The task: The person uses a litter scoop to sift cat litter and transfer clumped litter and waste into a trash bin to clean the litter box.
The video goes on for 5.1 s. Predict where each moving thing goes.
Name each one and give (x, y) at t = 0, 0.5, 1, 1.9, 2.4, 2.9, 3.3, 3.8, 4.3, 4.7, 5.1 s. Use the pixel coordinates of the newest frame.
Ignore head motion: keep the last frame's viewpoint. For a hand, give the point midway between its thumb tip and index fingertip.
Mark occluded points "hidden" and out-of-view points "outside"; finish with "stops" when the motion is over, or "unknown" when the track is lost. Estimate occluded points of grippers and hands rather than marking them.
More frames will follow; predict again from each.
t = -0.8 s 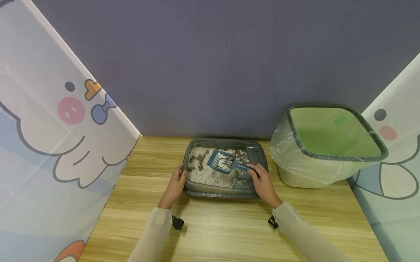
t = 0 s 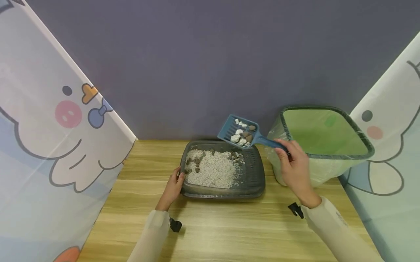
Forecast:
blue slotted litter scoop: (246, 135) (338, 123) (336, 122) (232, 168) (219, 169) (213, 162) (209, 161) (204, 162) (208, 157) (218, 159) (221, 157)
right hand: (279, 145) (377, 132) (379, 135) (250, 171) (228, 170) (223, 162) (217, 164) (214, 165) (226, 162) (236, 168) (237, 168)

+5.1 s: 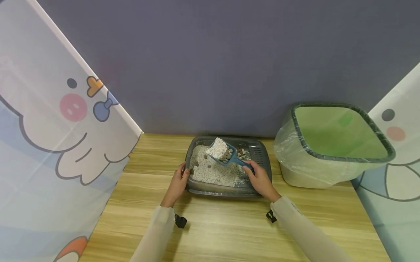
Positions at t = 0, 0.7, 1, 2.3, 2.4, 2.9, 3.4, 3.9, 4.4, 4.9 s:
blue slotted litter scoop: (226, 154) (230, 150) (225, 157) (226, 158) (226, 158) (226, 149) (306, 114) (355, 122) (363, 117) (262, 146)
right hand: (244, 167) (246, 167) (245, 168) (243, 168) (243, 167) (249, 161) (339, 130) (398, 136) (399, 136) (296, 158)

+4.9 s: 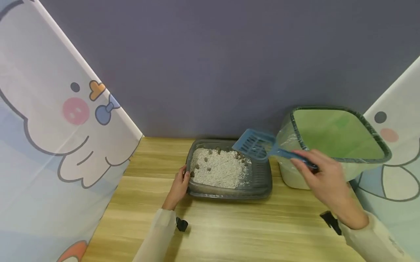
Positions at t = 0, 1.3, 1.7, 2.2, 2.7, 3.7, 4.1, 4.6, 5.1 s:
blue slotted litter scoop: (262, 147) (216, 178) (210, 175) (210, 170) (211, 163) (225, 156) (226, 155) (227, 154) (223, 160)
right hand: (295, 158) (228, 181) (223, 179) (222, 172) (223, 167) (243, 168) (244, 168) (246, 168) (243, 170)

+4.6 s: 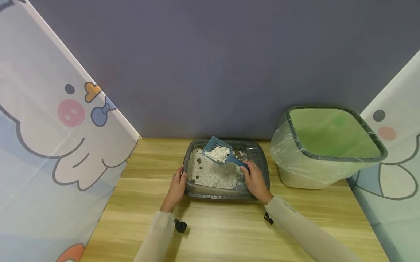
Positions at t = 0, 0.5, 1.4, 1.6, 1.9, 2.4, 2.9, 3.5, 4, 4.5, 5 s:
blue slotted litter scoop: (223, 154) (218, 160) (221, 159) (222, 158) (222, 152) (253, 125) (344, 118) (353, 122) (259, 150) (235, 173) (236, 164)
right hand: (242, 168) (239, 171) (240, 169) (241, 168) (242, 163) (282, 139) (383, 137) (394, 142) (291, 162) (249, 172) (242, 164)

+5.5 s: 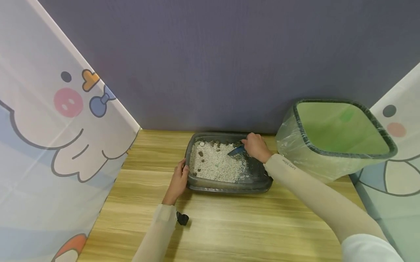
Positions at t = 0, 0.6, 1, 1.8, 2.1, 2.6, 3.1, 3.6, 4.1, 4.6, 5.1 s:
blue slotted litter scoop: (238, 151) (241, 152) (238, 151) (222, 146) (217, 147) (210, 152) (214, 152) (224, 154) stops
right hand: (245, 147) (254, 157) (250, 151) (233, 146) (226, 146) (220, 153) (231, 156) (242, 164) (244, 165) stops

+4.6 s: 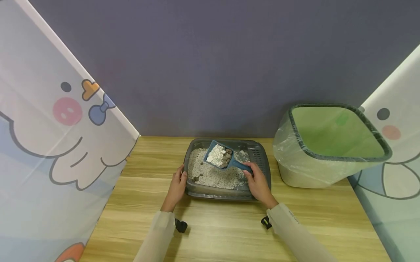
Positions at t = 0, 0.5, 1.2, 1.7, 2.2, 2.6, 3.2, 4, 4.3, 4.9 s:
blue slotted litter scoop: (224, 157) (223, 158) (225, 156) (223, 161) (225, 158) (226, 159) (223, 159) (226, 160) (237, 158) (356, 113)
right hand: (244, 169) (244, 169) (244, 169) (243, 170) (244, 169) (245, 168) (245, 169) (245, 170) (264, 170) (397, 132)

